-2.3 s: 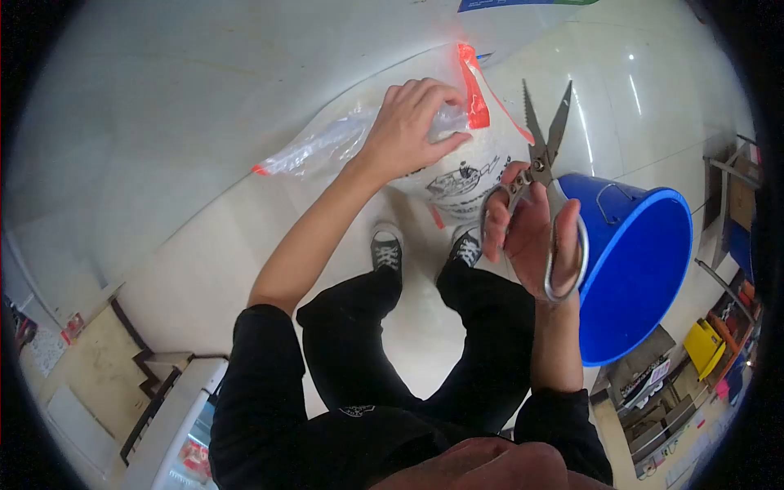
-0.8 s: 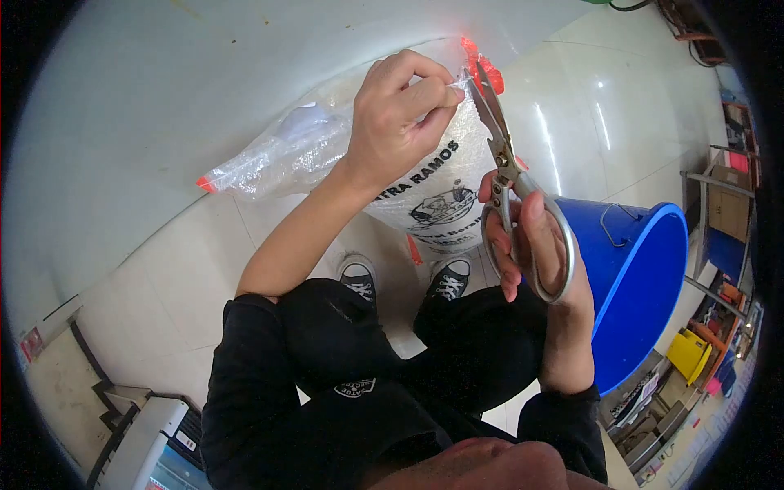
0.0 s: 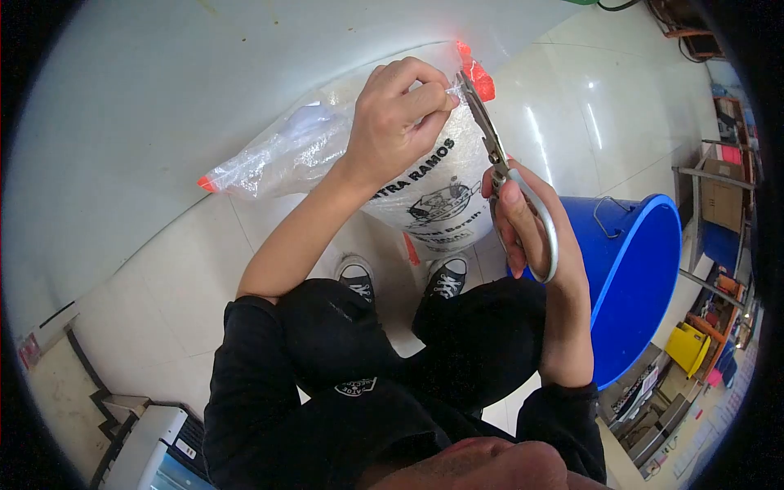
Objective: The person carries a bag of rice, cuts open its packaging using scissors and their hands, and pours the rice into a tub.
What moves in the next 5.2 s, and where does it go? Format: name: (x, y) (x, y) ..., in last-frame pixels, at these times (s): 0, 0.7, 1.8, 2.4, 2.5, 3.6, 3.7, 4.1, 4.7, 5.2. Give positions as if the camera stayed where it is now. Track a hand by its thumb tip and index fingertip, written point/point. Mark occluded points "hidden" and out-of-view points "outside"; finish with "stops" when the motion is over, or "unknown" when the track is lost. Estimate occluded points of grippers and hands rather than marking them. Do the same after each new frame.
white woven rice sack: (423, 169) (418, 174) (413, 175) (402, 186) (401, 185) (407, 176) stops
left hand: (449, 104)/(442, 109) (448, 110)/(441, 115) (457, 97)/(436, 72) (462, 126)/(455, 97) (465, 130)/(456, 100) (458, 114)/(453, 84) (455, 109)/(450, 79) (450, 105)/(449, 77) (445, 99)/(441, 87) (449, 107)/(444, 92)
right hand: (497, 179)/(484, 193) (489, 166)/(485, 201) unknown

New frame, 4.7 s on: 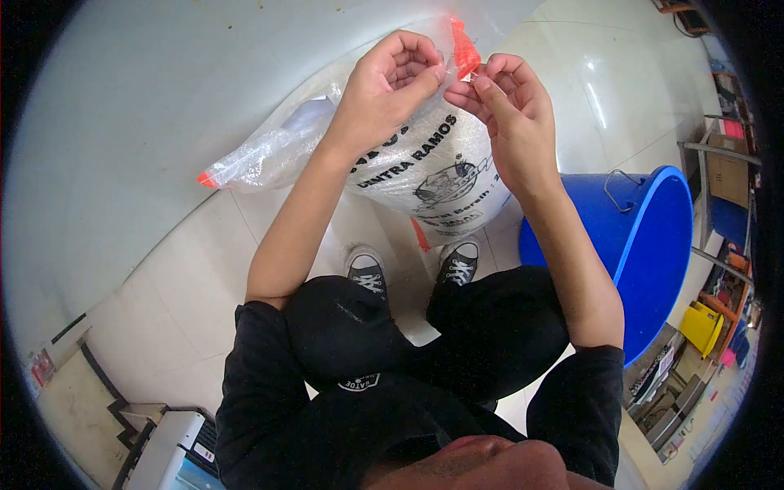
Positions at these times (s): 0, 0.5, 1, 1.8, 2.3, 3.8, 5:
left hand: (441, 71)/(436, 59) (446, 78)/(439, 64) (430, 74)/(420, 61) (432, 78)/(404, 70) (437, 85)/(418, 80) (406, 44)/(412, 48) (441, 94)/(433, 83)
right hand: (481, 73)/(482, 68) (490, 73)/(493, 76) (504, 78)/(513, 89) (465, 96)/(465, 94) (461, 98)/(462, 106) (480, 100)/(478, 91) (458, 90)/(450, 84)

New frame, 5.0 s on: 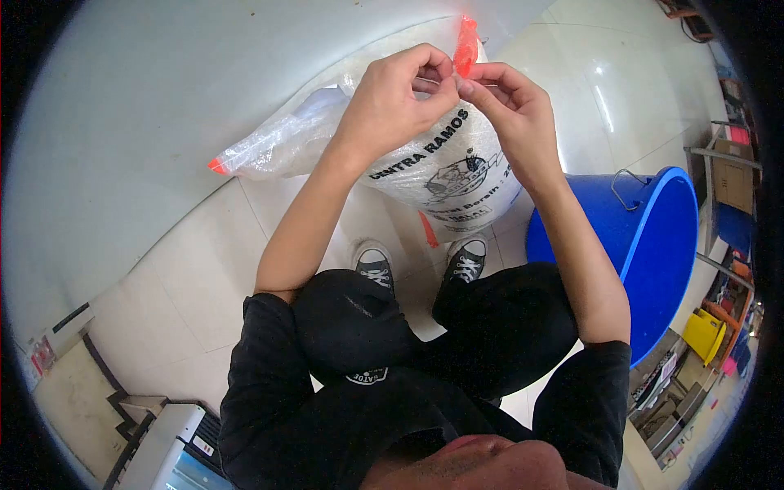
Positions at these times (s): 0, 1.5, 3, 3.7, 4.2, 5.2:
left hand: (456, 85)/(448, 74) (462, 82)/(455, 69) (388, 32)/(411, 40) outside (439, 25)/(435, 32) outside/(448, 5)
right hand: (472, 81)/(464, 76) (507, 70)/(493, 74) (492, 75)/(485, 72) (475, 14)/outside (448, 60)/(453, 44) (490, 39)/(494, 37)

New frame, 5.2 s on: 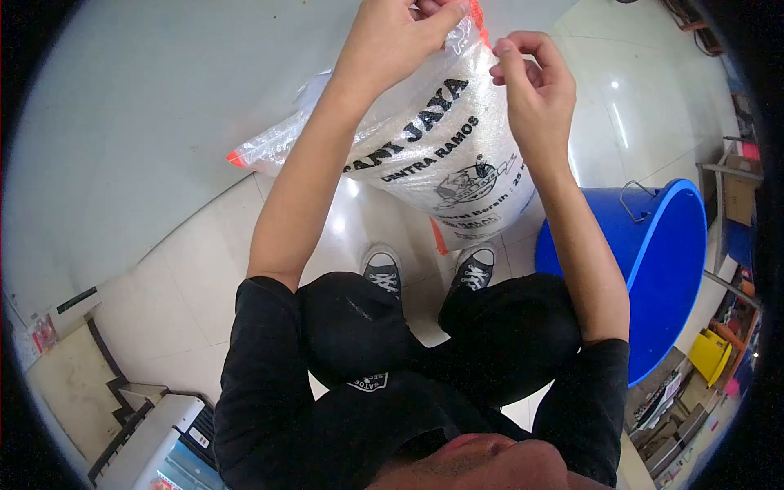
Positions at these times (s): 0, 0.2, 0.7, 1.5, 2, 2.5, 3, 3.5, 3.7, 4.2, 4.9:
white woven rice sack: (431, 145) (436, 147) (419, 154) (415, 148) (417, 155) (413, 161) (420, 152) (424, 156) (421, 147) (416, 150) (426, 148)
left hand: outside/(455, 14) (474, 3)/(459, 18) (457, 5)/(437, 13) outside (497, 32)/(484, 31) (504, 15)/(498, 13) (496, 11)/(492, 13) (502, 36)/(501, 29) (482, 6)/(478, 3) (470, 32)/(469, 31) (458, 78)/(452, 65)
right hand: (494, 46)/(499, 45) (465, 55)/(477, 53) (440, 102)/(441, 96) (471, 57)/(470, 46) (434, 117)/(441, 123) (460, 48)/(466, 85) (479, 58)/(484, 69) (495, 97)/(491, 131) (479, 151)/(481, 183) (471, 66)/(497, 39) (488, 77)/(508, 52)

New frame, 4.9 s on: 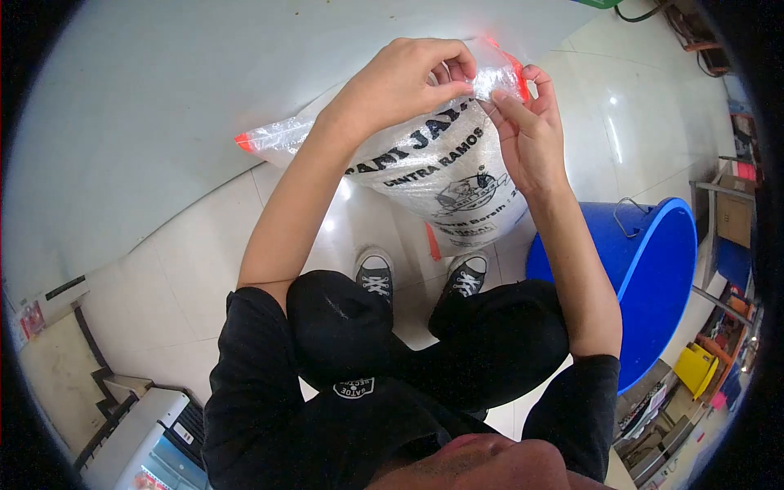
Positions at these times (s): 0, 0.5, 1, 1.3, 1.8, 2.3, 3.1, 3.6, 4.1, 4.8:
white woven rice sack: (435, 157) (439, 158) (442, 161) (445, 161) (433, 158) (430, 150) (421, 127) (404, 140) (399, 141) (408, 148)
left hand: (472, 91)/(466, 77) (473, 92)/(465, 83) (468, 84)/(456, 72) (474, 106)/(465, 90) (330, 109)/(324, 94) (319, 109)/(324, 114) (314, 60)/(322, 59) (295, 80)/(296, 82) (299, 82)/(297, 79) (342, 129)/(362, 143)
right hand: (500, 93)/(521, 69) (498, 93)/(519, 69) (502, 96)/(521, 73) (507, 102)/(515, 75) (512, 83)/(512, 74) (577, 56)/(570, 52) unknown

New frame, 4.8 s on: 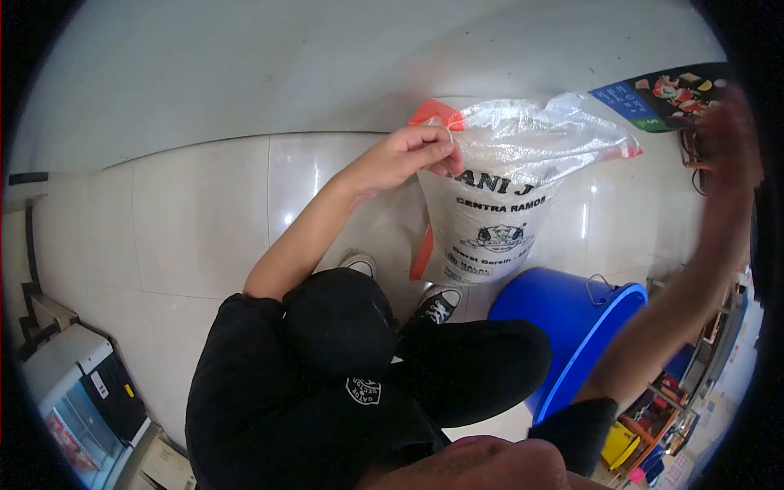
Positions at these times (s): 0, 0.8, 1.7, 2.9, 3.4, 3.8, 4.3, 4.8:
white woven rice sack: (496, 184) (469, 193) (466, 188) (500, 184) (508, 190) (491, 184) (468, 176) (465, 172)
metal scissors: hidden hidden hidden hidden hidden hidden (487, 252) (429, 182)
left hand: (450, 143)/(456, 162) (440, 184)/(442, 181) (446, 195)/(447, 191) (438, 144)/(440, 141) (430, 156)/(430, 154) unknown
right hand: (714, 98)/(701, 72) (452, 163)/(446, 164) (449, 150)/(445, 147) (551, 149)/(548, 129) unknown

